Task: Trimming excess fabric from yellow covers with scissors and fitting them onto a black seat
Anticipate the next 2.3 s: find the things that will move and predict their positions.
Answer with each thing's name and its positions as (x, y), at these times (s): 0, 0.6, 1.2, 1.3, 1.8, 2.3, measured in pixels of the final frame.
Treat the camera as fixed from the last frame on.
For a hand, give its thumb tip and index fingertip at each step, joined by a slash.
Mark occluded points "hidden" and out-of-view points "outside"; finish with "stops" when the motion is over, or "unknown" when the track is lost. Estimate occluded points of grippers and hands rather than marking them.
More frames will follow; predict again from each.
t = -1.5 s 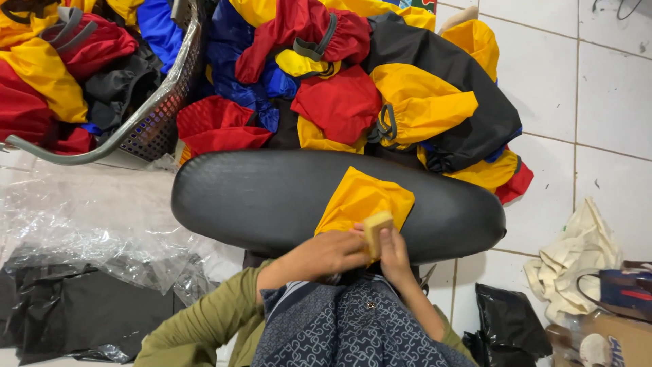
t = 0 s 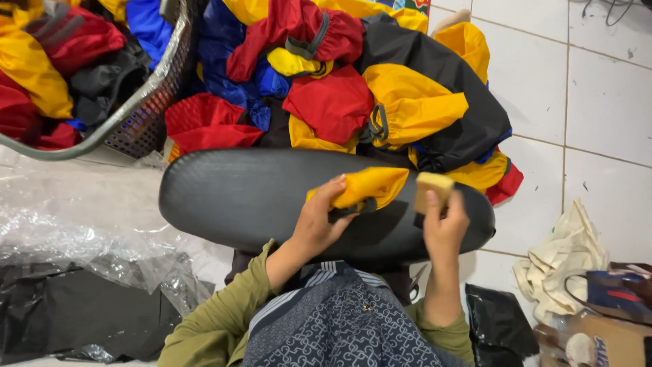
yellow fabric cover: (362, 190) (347, 219) (347, 220) (345, 218) (340, 212) (365, 220)
small pale yellow brush: (433, 193) (387, 185) (335, 179) (370, 171) (428, 274) hidden
left hand: (356, 208)/(348, 185) (354, 241)/(359, 238) (353, 238)/(354, 238) (353, 239)/(355, 237) (336, 233)/(343, 223) (354, 242)/(365, 246)
right hand: (426, 191)/(439, 201) (375, 194)/(387, 197) (329, 190)/(347, 190) (357, 182)/(374, 184) (424, 273)/(435, 273) (423, 280)/(399, 223)

